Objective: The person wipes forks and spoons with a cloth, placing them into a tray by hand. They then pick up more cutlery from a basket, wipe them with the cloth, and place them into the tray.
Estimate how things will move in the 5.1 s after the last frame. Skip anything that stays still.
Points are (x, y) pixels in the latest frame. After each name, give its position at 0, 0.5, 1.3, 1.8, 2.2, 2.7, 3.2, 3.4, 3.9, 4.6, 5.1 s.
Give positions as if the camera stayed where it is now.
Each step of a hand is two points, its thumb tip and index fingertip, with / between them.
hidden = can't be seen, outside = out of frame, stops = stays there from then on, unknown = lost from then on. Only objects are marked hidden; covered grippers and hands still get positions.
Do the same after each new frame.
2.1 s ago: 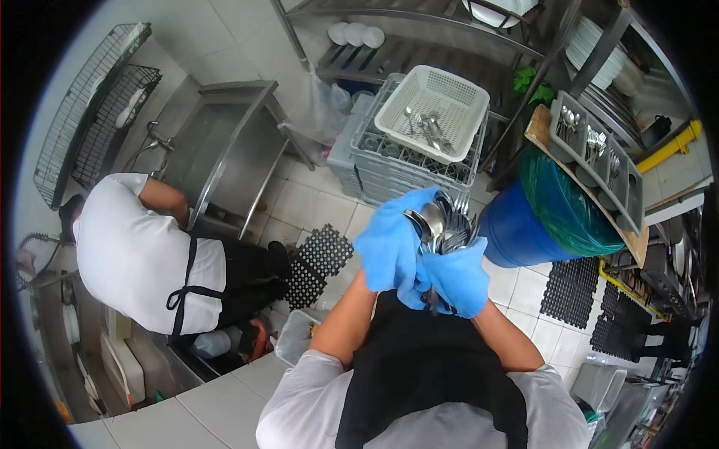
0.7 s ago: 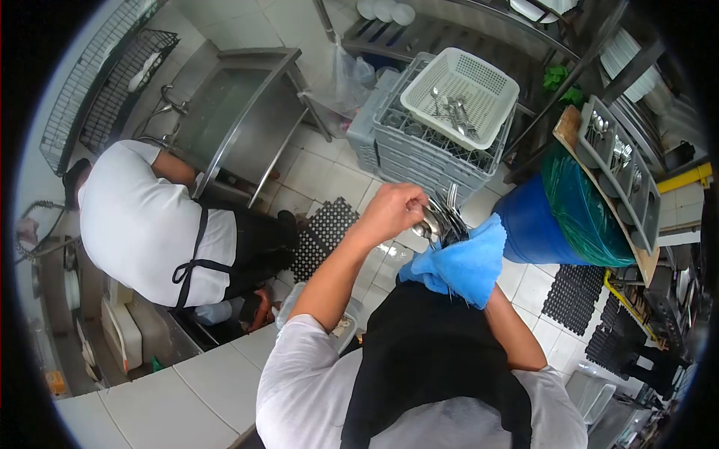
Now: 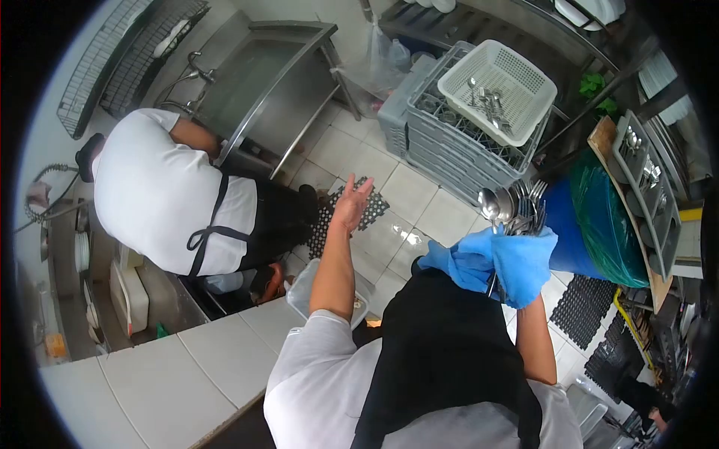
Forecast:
blue cloth: (500, 262) (516, 232) (528, 215) (456, 234) (486, 246) (507, 239) (543, 245) (535, 252) (451, 187) (523, 260) (551, 214)
bunch of forks and spoons: (511, 216) (536, 213) (600, 221) (573, 228) (540, 216) (532, 234) (628, 251) (620, 245) (602, 236) (555, 232) (580, 228)
left hand: (366, 186)/(356, 174) (465, 270)/(479, 233) (457, 184)/(459, 178) (332, 204)/(338, 191) (423, 189)/(430, 179) (485, 167)/(493, 161) (423, 199)/(443, 209) (415, 201)/(422, 209) (348, 131)/(368, 102) (526, 190)/(525, 179) (583, 171)/(591, 166)
right hand: (498, 236)/(501, 243) (524, 212)/(516, 211) (593, 211)/(574, 197) (560, 215)/(550, 213) (506, 235)/(507, 236) (519, 242)/(517, 244) (620, 249)/(613, 242) (613, 238)/(605, 231) (589, 231)/(580, 225) (536, 251)/(537, 260) (558, 251)/(563, 245)

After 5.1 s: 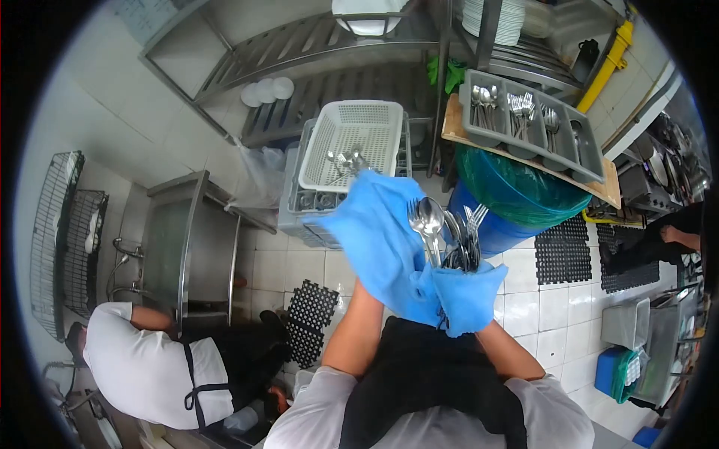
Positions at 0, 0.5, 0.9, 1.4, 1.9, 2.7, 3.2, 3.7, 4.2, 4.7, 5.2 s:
blue cloth: (404, 258) (493, 221) (511, 188) (514, 181) (520, 206) (533, 204) (515, 175) (504, 181) (532, 194) (538, 171) (534, 155)
bunch of forks and spoons: (455, 238) (510, 191) (523, 179) (526, 162) (539, 177) (556, 191) (582, 196) (545, 188) (563, 184) (580, 185) (565, 185)
metal fork: (419, 224) hidden hidden hidden (518, 124) (538, 111) (538, 111) (538, 111) hidden hidden hidden
metal spoon: hidden hidden hidden hidden hidden hidden hidden hidden hidden (530, 181) (532, 164)
left hand: (398, 208)/(409, 192) (473, 172)/(476, 164) (487, 109)/(486, 114) (505, 114)/(500, 111) (517, 144)/(517, 158) (545, 151)/(537, 163) (464, 113)/(486, 114) (528, 147)/(532, 146) (536, 165)/(539, 161) (536, 145)/(542, 141) (544, 123)/(542, 114)
right hand: (444, 274)/(447, 264) (490, 230)/(489, 229) (509, 197)/(517, 186) (504, 177)/(518, 166) (521, 200)/(517, 194) (532, 207)/(532, 204) (569, 201)/(560, 195) (521, 209)/(532, 202) (553, 188)/(548, 189) (564, 192)/(575, 204) (535, 195)/(555, 187)

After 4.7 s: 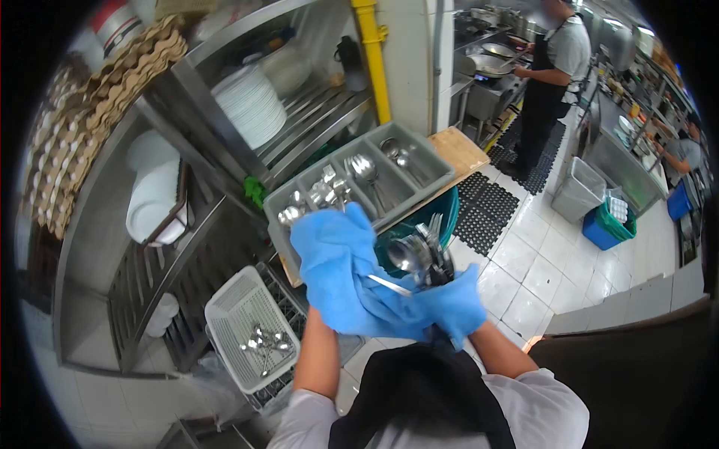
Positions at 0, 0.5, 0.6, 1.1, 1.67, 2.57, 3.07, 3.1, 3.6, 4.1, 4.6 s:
blue cloth: (376, 286) (360, 279) (377, 290) (388, 308) (359, 304) (367, 305) (363, 300) (362, 300) (351, 304) (352, 293) (371, 305)
bunch of forks and spoons: (425, 258) (411, 268) (419, 260) (396, 257) (380, 276) (391, 269) (379, 262) (380, 261) (388, 274) (410, 275) (394, 269)
metal spoon: (382, 282) (367, 280) (376, 282) (337, 247) (292, 241) (292, 241) (292, 241) (292, 241) hidden hidden hidden
metal spoon: hidden hidden hidden (378, 254) (356, 294) (304, 254) (305, 238) (304, 240) hidden hidden hidden
metal spoon: hidden hidden hidden hidden hidden hidden (366, 263) (367, 261) (350, 300) (366, 296) (314, 253)
left hand: (357, 253)/(360, 237) (343, 237)/(335, 226) (343, 235)/(350, 229) (368, 273)/(365, 270) (337, 254)/(337, 251) (326, 257)/(338, 266) (332, 262)/(345, 265) (336, 267)/(347, 271) (312, 261)/(316, 258) (334, 274)/(341, 256) (333, 248)/(346, 260)
right hand: (411, 296)/(436, 274) (391, 313)/(404, 278) (388, 310)/(398, 277) (407, 270)/(390, 277) (384, 285)/(370, 286) (366, 298)/(383, 274) (372, 294)/(376, 281) (371, 294)/(374, 280) (383, 317)/(381, 296) (399, 311)/(402, 283) (369, 299)/(383, 284)

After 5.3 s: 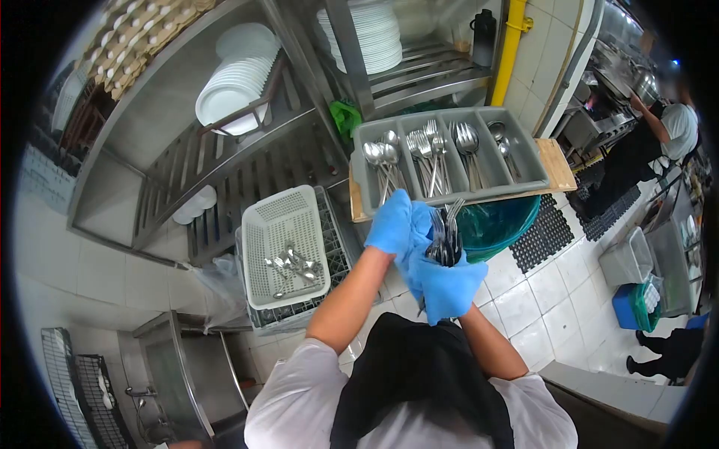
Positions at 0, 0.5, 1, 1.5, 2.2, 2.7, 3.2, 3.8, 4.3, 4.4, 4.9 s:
blue cloth: (425, 260) (429, 274) (404, 250) (423, 262) (415, 248) (459, 287) (454, 277) (444, 262) (451, 249) (439, 238) (460, 280)
bunch of forks and spoons: (445, 238) (443, 253) (447, 276) (467, 262) (477, 264) (490, 246) (477, 257) (465, 287) (471, 295) (475, 289) (479, 272)
metal fork: hidden hidden (404, 244) (430, 245) (438, 234) (454, 204) (448, 161) hidden hidden hidden hidden
metal fork: hidden hidden hidden hidden hidden hidden hidden hidden (456, 273) (454, 264) (446, 196)
left hand: (414, 203)/(419, 216) (428, 221)/(429, 225) (361, 182)/(387, 187) (398, 189)/(405, 190) (406, 190)/(417, 199) (465, 235)/(467, 242) (475, 220)/(479, 231) (450, 212)/(447, 213) (457, 195)/(457, 198) (449, 192)/(448, 190) (476, 224)/(502, 242)
right hand: (442, 255)/(433, 248) (430, 272)/(433, 252) (434, 293)/(439, 273) (441, 288)/(452, 271) (442, 287)/(457, 275) (469, 259)/(471, 256) (461, 278)/(476, 261) (459, 300)/(464, 286) (456, 282)/(468, 262) (460, 292)/(469, 275) (455, 280)/(467, 264)

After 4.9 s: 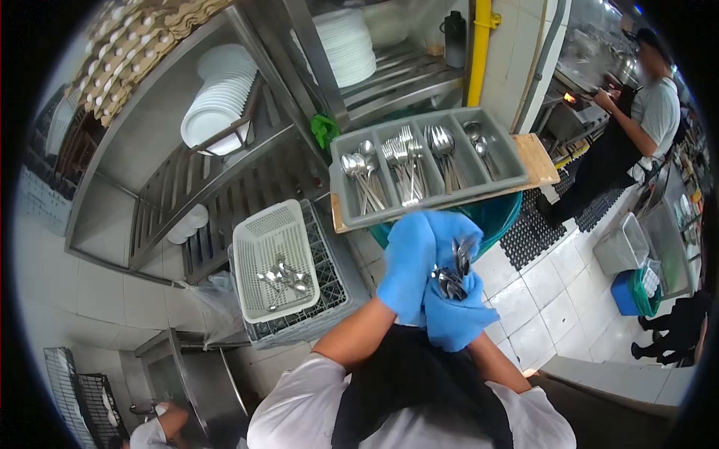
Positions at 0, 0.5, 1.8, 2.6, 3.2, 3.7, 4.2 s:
blue cloth: (433, 281) (438, 284) (392, 255) (424, 285) (432, 289) (403, 263) (429, 271)
bunch of forks and spoons: (454, 272) (461, 255) (469, 295) (467, 274) (451, 264) (460, 273) (458, 256)
metal fork: hidden hidden hidden hidden hidden (422, 243) (427, 172)
left hand: (442, 225)/(472, 240) (457, 242)/(459, 234) (368, 189)/(381, 192) (434, 223)/(447, 238) (425, 218)/(427, 228) (392, 200)/(417, 211) (430, 215)/(434, 224)
right hand: (429, 281)/(441, 265) (448, 282)/(448, 270) (440, 302)/(445, 286) (446, 303)/(452, 302) (434, 287)/(437, 287) (432, 293)/(437, 280) (435, 289)/(437, 279)

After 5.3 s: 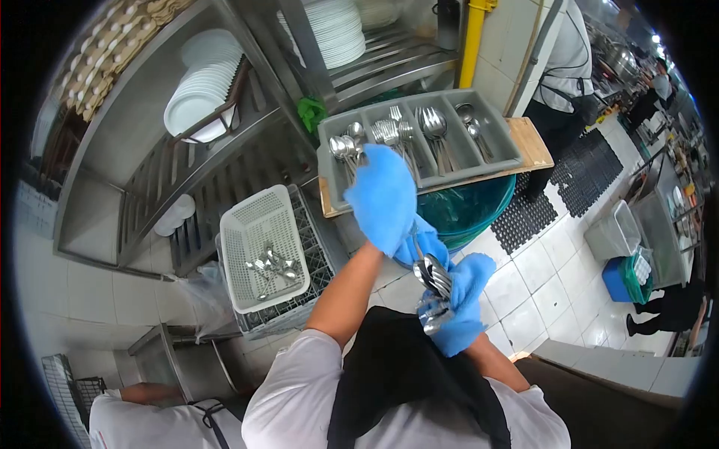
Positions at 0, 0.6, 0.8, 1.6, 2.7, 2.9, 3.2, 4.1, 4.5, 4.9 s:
blue cloth: (410, 230) (421, 278) (397, 249) (427, 295) (456, 247) (377, 284) (348, 317) (316, 393) (359, 371) (378, 361)
bunch of forks and spoons: (435, 290) (455, 236) (436, 242) (489, 250) (504, 189) (453, 234) (417, 278) (376, 332) (350, 343) (400, 339)
metal spoon: (417, 247) (389, 213) (346, 162) (352, 157) hidden hidden hidden hidden hidden hidden
left hand: (392, 168)/(400, 172) (420, 239)/(427, 238) (373, 182)/(389, 195) (357, 177)/(353, 180) (366, 313)/(365, 293) (276, 333)/(269, 332) (261, 357)/(263, 337) (252, 397)/(243, 384) (313, 353)/(303, 339) (333, 342)/(333, 328)
right hand: (436, 288)/(432, 277) (419, 260)/(423, 240) (425, 273)/(426, 274) (458, 281)/(459, 281) (473, 205)/(467, 210) (416, 251)/(415, 252) (390, 290)/(389, 290) (375, 354)/(378, 361) (359, 377)/(355, 371) (404, 373)/(405, 374)

